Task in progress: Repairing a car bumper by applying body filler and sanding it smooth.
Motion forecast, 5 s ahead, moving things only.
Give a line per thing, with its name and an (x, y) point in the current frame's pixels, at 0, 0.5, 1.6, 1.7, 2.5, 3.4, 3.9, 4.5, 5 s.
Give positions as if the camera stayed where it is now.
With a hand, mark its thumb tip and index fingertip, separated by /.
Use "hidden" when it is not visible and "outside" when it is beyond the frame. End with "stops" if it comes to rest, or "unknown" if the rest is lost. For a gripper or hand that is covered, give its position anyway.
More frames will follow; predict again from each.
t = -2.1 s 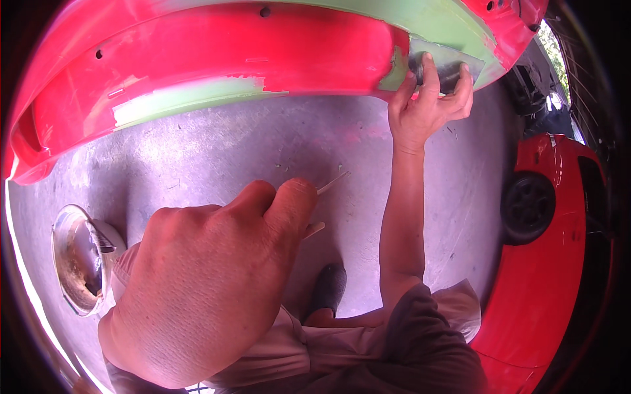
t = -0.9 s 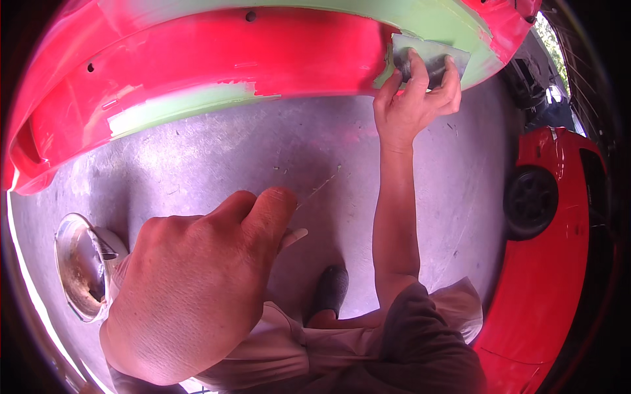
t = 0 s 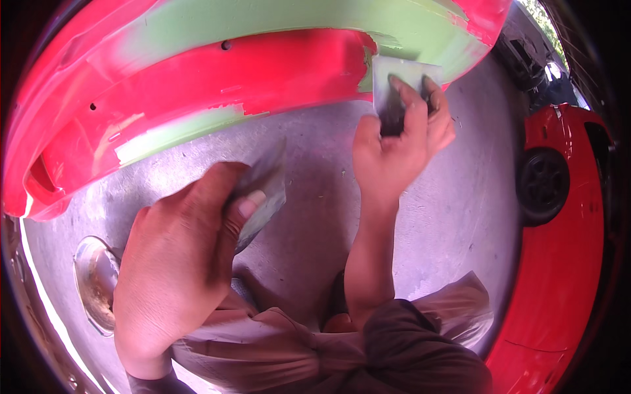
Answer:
small metal filler spreader: (402, 89) (334, 128) (385, 62) (385, 62) (384, 71) (364, 101) (312, 116) (361, 71) (329, 52)
large metal scraper plate: (262, 192) (245, 151) (233, 161) (235, 160) (234, 162) (233, 157) (142, 129) (156, 137) (144, 138)
left hand: (247, 200)/(239, 175) (186, 123)/(202, 98) (180, 128)/(189, 113) (184, 127)/(190, 114) (183, 128)/(190, 118) (189, 121)/(202, 111) (94, 117)/(111, 86) (97, 130)/(104, 91) (87, 129)/(97, 95)
right hand: (390, 122)/(399, 83) (342, 162)/(332, 121) (370, 84)/(372, 61) (370, 83)/(371, 60) (371, 95)/(373, 67) (360, 140)/(380, 99) (321, 150)/(293, 118) (338, 96)/(369, 53) (302, 81)/(352, 34)

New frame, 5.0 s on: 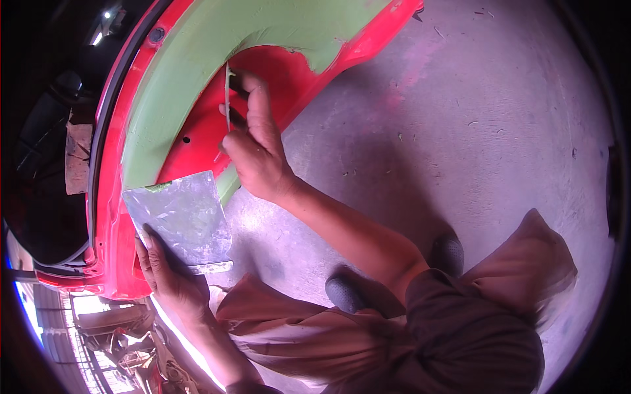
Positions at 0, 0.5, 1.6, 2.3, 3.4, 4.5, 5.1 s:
small metal filler spreader: (229, 97) (237, 164) (211, 144) (262, 165) (231, 229) (208, 219) (212, 212)
large metal scraper plate: (183, 222) (205, 224) (168, 237) (173, 209) (293, 268) (282, 270) (279, 271)
left hand: (145, 239)/(144, 216) (158, 231)/(160, 208) (132, 249)/(136, 218) (150, 234)/(146, 212) (283, 301)/(271, 278) (281, 303)/(279, 293) (280, 303)/(277, 297)
right hand: (233, 131)/(230, 67) (269, 165)/(227, 125) (252, 118)/(218, 56) (302, 122)/(257, 131) (241, 258)/(216, 232) (220, 246)/(196, 227) (225, 241)/(199, 220)

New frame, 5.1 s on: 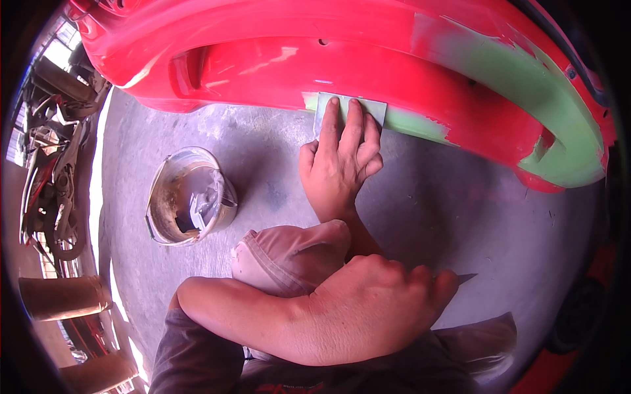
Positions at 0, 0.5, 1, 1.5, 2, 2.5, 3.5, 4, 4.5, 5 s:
small metal filler spreader: (350, 114) (350, 132) (348, 129) (371, 122) (369, 123) (378, 142) (385, 126) (414, 130) (403, 138) (413, 149)
large metal scraper plate: (465, 278) (463, 275) (461, 272) (460, 273) (461, 281) (452, 276) hidden hidden (457, 273) (459, 271)
left hand: (408, 294)/(411, 286) (413, 298)/(411, 286) (407, 297)/(413, 280) (406, 301)/(412, 281) (407, 308)/(414, 283) (403, 310)/(414, 279) (402, 303)/(423, 277) (403, 297)/(425, 273) (412, 296)/(423, 273) (410, 291)/(424, 273)
right hand: (313, 146)/(333, 103) (324, 158)/(336, 120) (316, 157)/(333, 118) (344, 146)/(357, 111) (340, 150)/(355, 113) (347, 162)/(366, 128) (359, 148)/(374, 115) (383, 151)/(405, 116) (378, 159)/(395, 127) (386, 166)/(406, 135)

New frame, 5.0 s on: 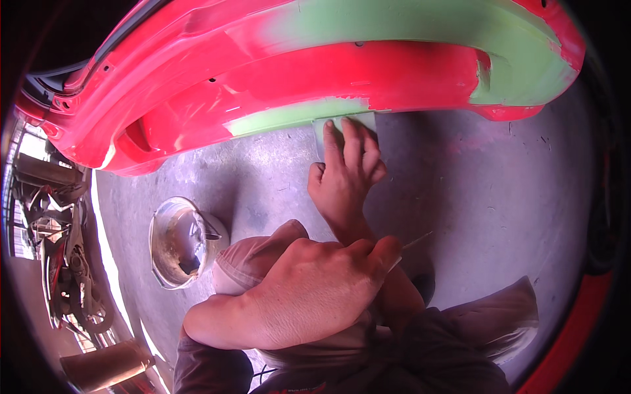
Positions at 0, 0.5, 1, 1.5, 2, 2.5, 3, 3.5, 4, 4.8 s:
small metal filler spreader: (345, 132) (362, 119) (351, 116) (372, 109) (370, 112) (370, 144) (280, 160) (431, 157) (426, 132) (441, 134)
large metal scraper plate: (414, 242) (419, 241) (416, 242) (414, 241) (412, 243) (396, 224) (393, 240) (366, 178) (354, 145) (386, 137)
left hand: (363, 276)/(370, 255) (364, 273)/(374, 252) (359, 274)/(372, 254) (358, 275)/(378, 245) (362, 275)/(380, 242) (376, 240)/(375, 220) (369, 255)/(375, 234) (329, 147)/(332, 129) (286, 122)/(299, 105) (356, 142)/(332, 104)
right hand: (326, 159)/(331, 123) (347, 140)/(345, 115) (337, 145)/(336, 110) (355, 137)/(356, 101) (355, 139)/(354, 107) (355, 157)/(380, 127) (279, 175)/(279, 151) (452, 191)/(422, 137) (445, 155)/(428, 129) (418, 148)/(413, 127)

